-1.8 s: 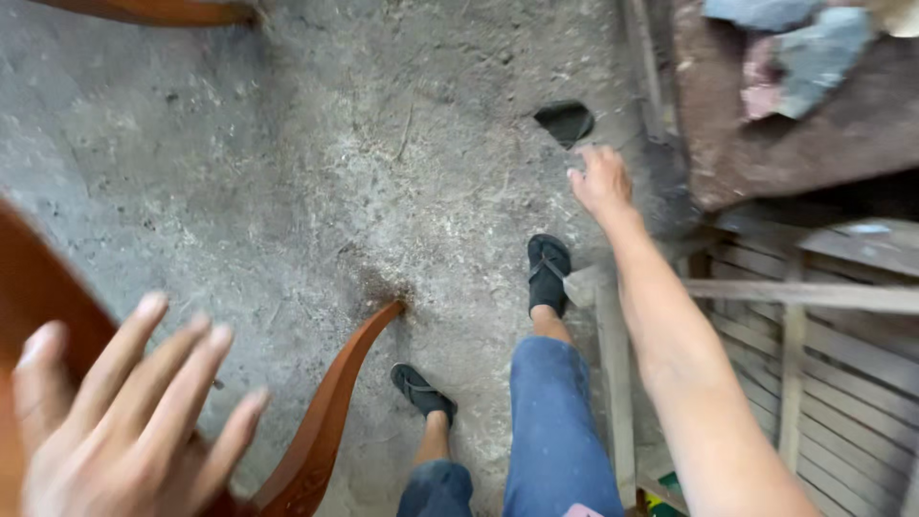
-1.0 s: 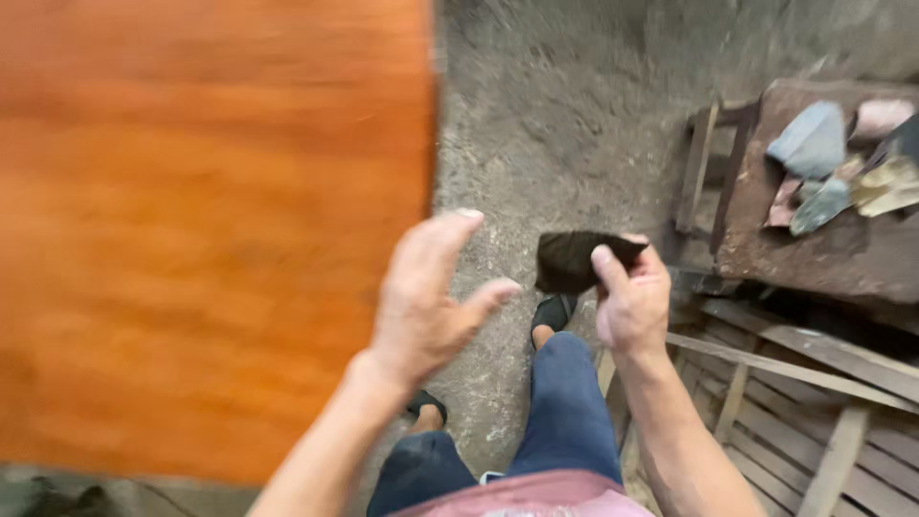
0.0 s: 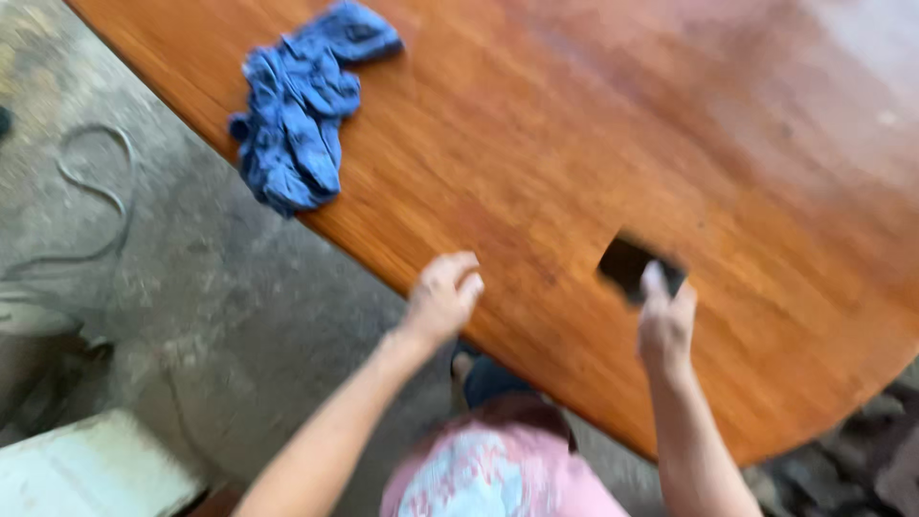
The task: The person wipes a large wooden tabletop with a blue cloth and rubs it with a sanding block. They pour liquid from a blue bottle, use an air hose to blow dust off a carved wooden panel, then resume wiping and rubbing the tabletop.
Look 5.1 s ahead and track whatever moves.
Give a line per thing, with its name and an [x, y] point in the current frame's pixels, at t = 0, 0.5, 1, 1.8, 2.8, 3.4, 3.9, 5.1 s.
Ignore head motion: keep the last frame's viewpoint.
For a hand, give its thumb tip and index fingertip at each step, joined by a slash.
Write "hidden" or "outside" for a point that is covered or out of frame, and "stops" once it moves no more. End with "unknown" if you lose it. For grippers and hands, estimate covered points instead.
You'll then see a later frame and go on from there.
dark sandpaper with yellow backing: [638, 267] [602, 92] [571, 65] [564, 50] [628, 81] [613, 85] [568, 59] [621, 103]
left hand: [480, 277]/[474, 259] [471, 86]/[448, 34] [480, 91]/[456, 35] stops
right hand: [649, 266]/[641, 268] [592, 111]/[608, 72] [590, 100]/[587, 60] [561, 83]/[562, 43] [590, 97]/[607, 67] [605, 110]/[606, 77] [568, 90]/[561, 53] [596, 115]/[589, 80]

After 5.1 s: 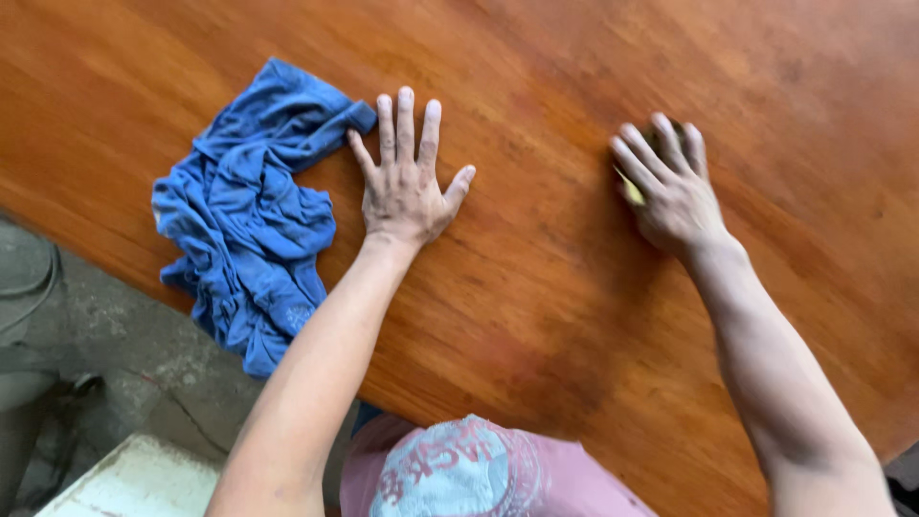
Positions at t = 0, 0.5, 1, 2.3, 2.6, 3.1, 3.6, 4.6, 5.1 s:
dark sandpaper with yellow backing: [648, 161] [596, 137] [550, 107] outside outside outside [917, 448] stops
left hand: [469, 173]/[429, 103] [466, 169]/[427, 99] [462, 164]/[423, 95] outside outside outside outside outside outside
right hand: [615, 178]/[609, 137] [593, 159]/[594, 107] [540, 131]/[558, 81] outside outside outside [913, 488]/outside outside outside

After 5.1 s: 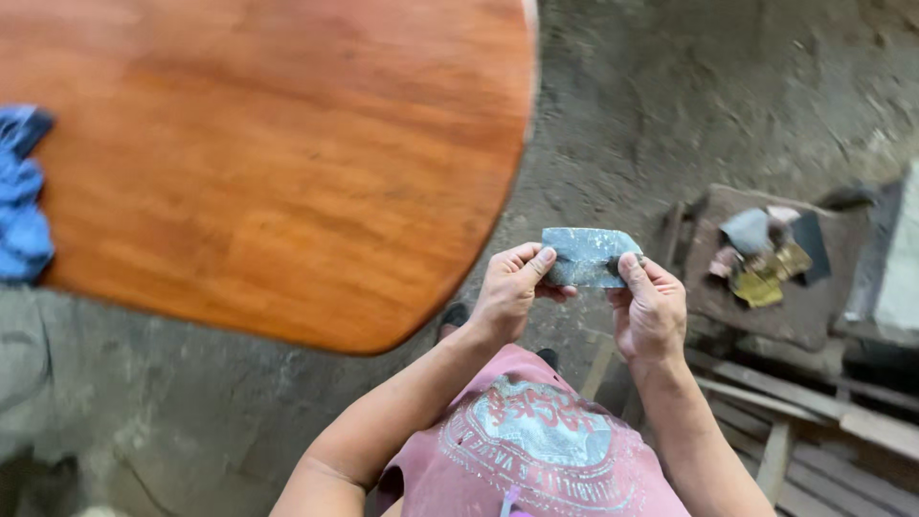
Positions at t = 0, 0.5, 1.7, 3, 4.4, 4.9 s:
worn blue-gray sandpaper with cream backing: [590, 257] [333, 254] [345, 195] [276, 115] [291, 155] [273, 115]
left hand: [549, 250]/[561, 261] [289, 274]/[292, 267] [231, 240]/[244, 235] [178, 150]/[137, 116] [186, 139]/[158, 109] [163, 104]/[147, 59]
right hand: [628, 258]/[617, 256] [346, 247]/[336, 258] [318, 194]/[322, 181] [257, 119]/[229, 95] [257, 153]/[275, 137] [236, 105]/[248, 86]

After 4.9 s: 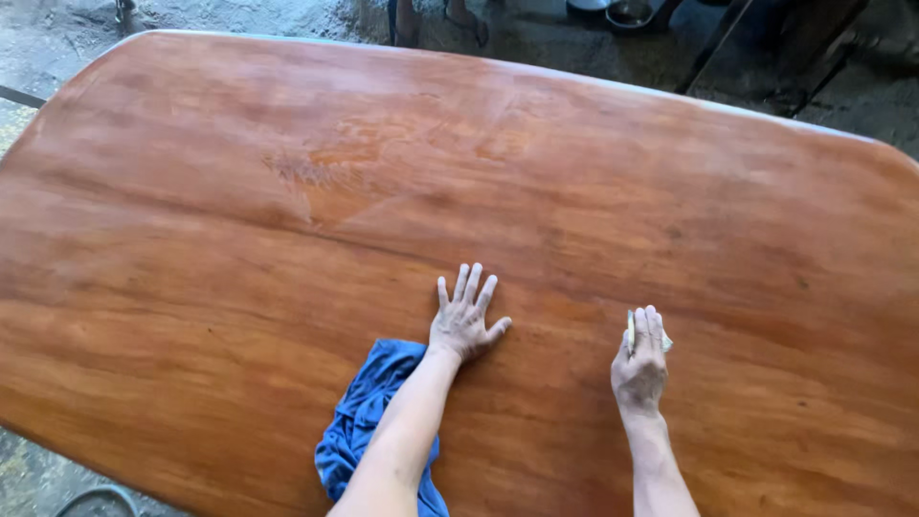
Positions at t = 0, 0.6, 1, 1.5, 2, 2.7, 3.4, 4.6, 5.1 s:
worn blue-gray sandpaper with cream backing: [648, 333] [663, 325] [659, 337] [554, 313] [656, 329] [552, 307] [576, 312] [602, 315] [568, 305]
right hand: [627, 329]/[638, 309] [625, 313]/[633, 315] [627, 329]/[658, 316] [553, 321]/[563, 300] [620, 327]/[638, 311] [541, 318]/[541, 299] [568, 321]/[590, 302] [587, 316]/[601, 304] [564, 313]/[569, 297]

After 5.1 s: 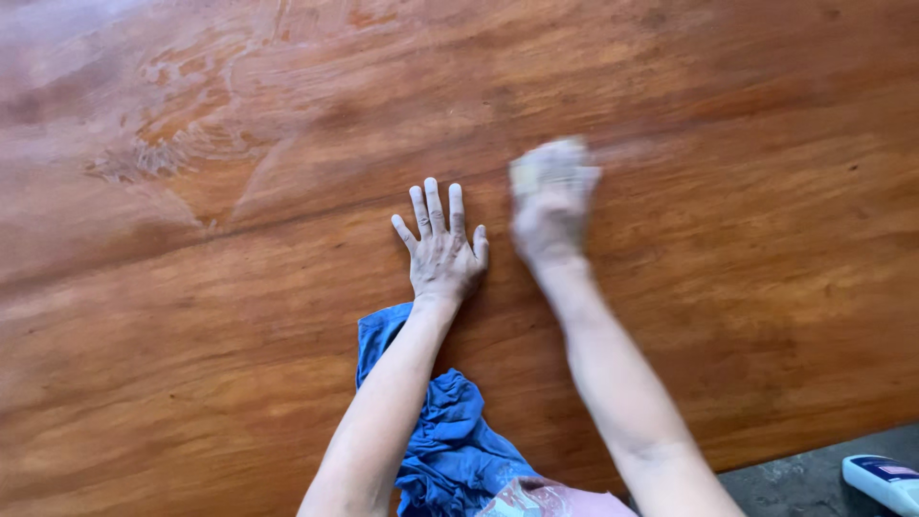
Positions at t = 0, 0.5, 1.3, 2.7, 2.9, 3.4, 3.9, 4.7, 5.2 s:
worn blue-gray sandpaper with cream backing: [549, 165] [718, 140] [739, 146] [736, 132] [596, 155] [716, 144] [863, 150] [732, 134] [741, 126]
left hand: [481, 232]/[452, 184] [484, 232]/[452, 184] [481, 231]/[451, 184] [481, 233]/[451, 186] [478, 233]/[449, 186] [479, 234]/[449, 186] [480, 232]/[450, 184] [586, 215]/[574, 169] [643, 195]/[645, 144]
right hand: [548, 176]/[547, 154] [690, 152]/[697, 143] [682, 151]/[699, 126] [712, 147]/[741, 121] [567, 173]/[594, 148] [707, 144]/[685, 146] [805, 147]/[829, 130] [693, 152]/[715, 117] [704, 145]/[717, 112]

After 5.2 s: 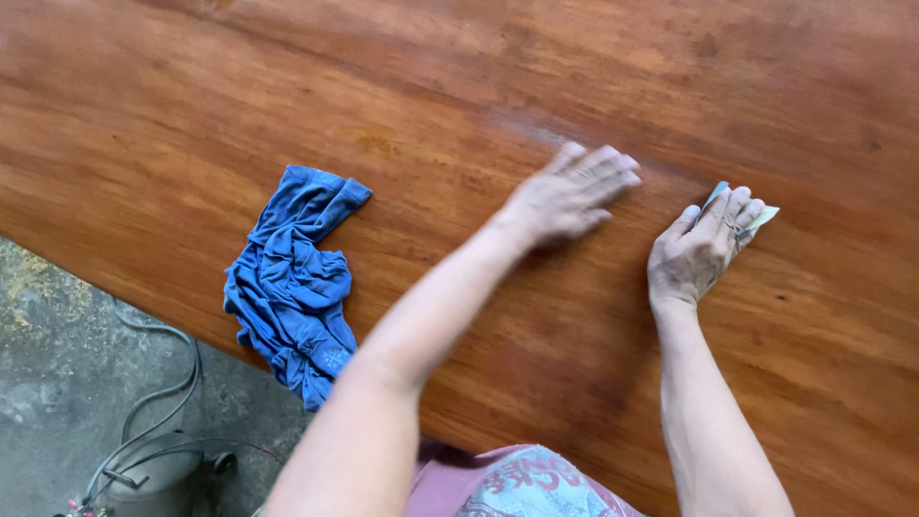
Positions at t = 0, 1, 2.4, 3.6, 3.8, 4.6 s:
worn blue-gray sandpaper with cream backing: [740, 211] [751, 225] [506, 285] hidden hidden hidden
left hand: [614, 221]/[642, 175] [550, 141]/[511, 89] outside outside outside outside
right hand: [695, 209]/[728, 186] [705, 222]/[745, 199] [519, 264]/[537, 233] outside outside outside

